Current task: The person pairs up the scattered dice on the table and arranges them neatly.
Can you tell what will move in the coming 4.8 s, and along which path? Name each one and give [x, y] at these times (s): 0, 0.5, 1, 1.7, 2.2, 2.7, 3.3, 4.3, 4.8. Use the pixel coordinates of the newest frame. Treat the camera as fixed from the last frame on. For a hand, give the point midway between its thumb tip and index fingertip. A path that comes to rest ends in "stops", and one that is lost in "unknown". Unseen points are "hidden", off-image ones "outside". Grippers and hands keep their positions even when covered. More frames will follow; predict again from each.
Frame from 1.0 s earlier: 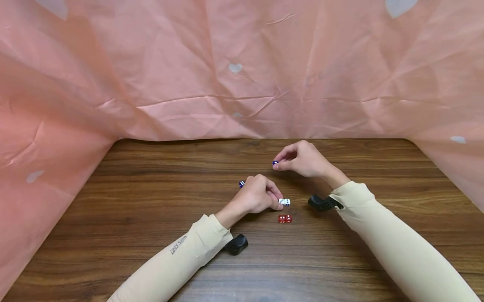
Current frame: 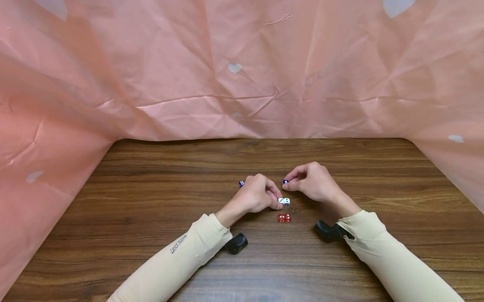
left hand: [286, 204] [287, 204] [287, 204] [286, 203] [275, 189] [263, 179] [250, 179] stops

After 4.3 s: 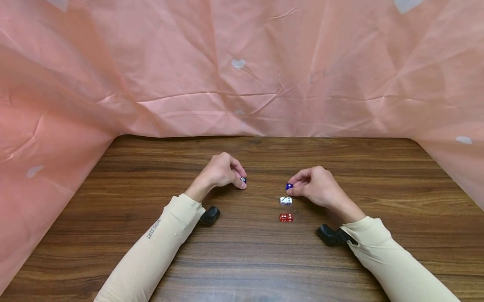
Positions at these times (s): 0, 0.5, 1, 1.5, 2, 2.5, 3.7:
blue die: [244, 180] [245, 178] [255, 177] [269, 180] [283, 181] [284, 183] [284, 185]
left hand: [250, 183] [251, 181] [261, 180] [275, 183] [289, 185] stops

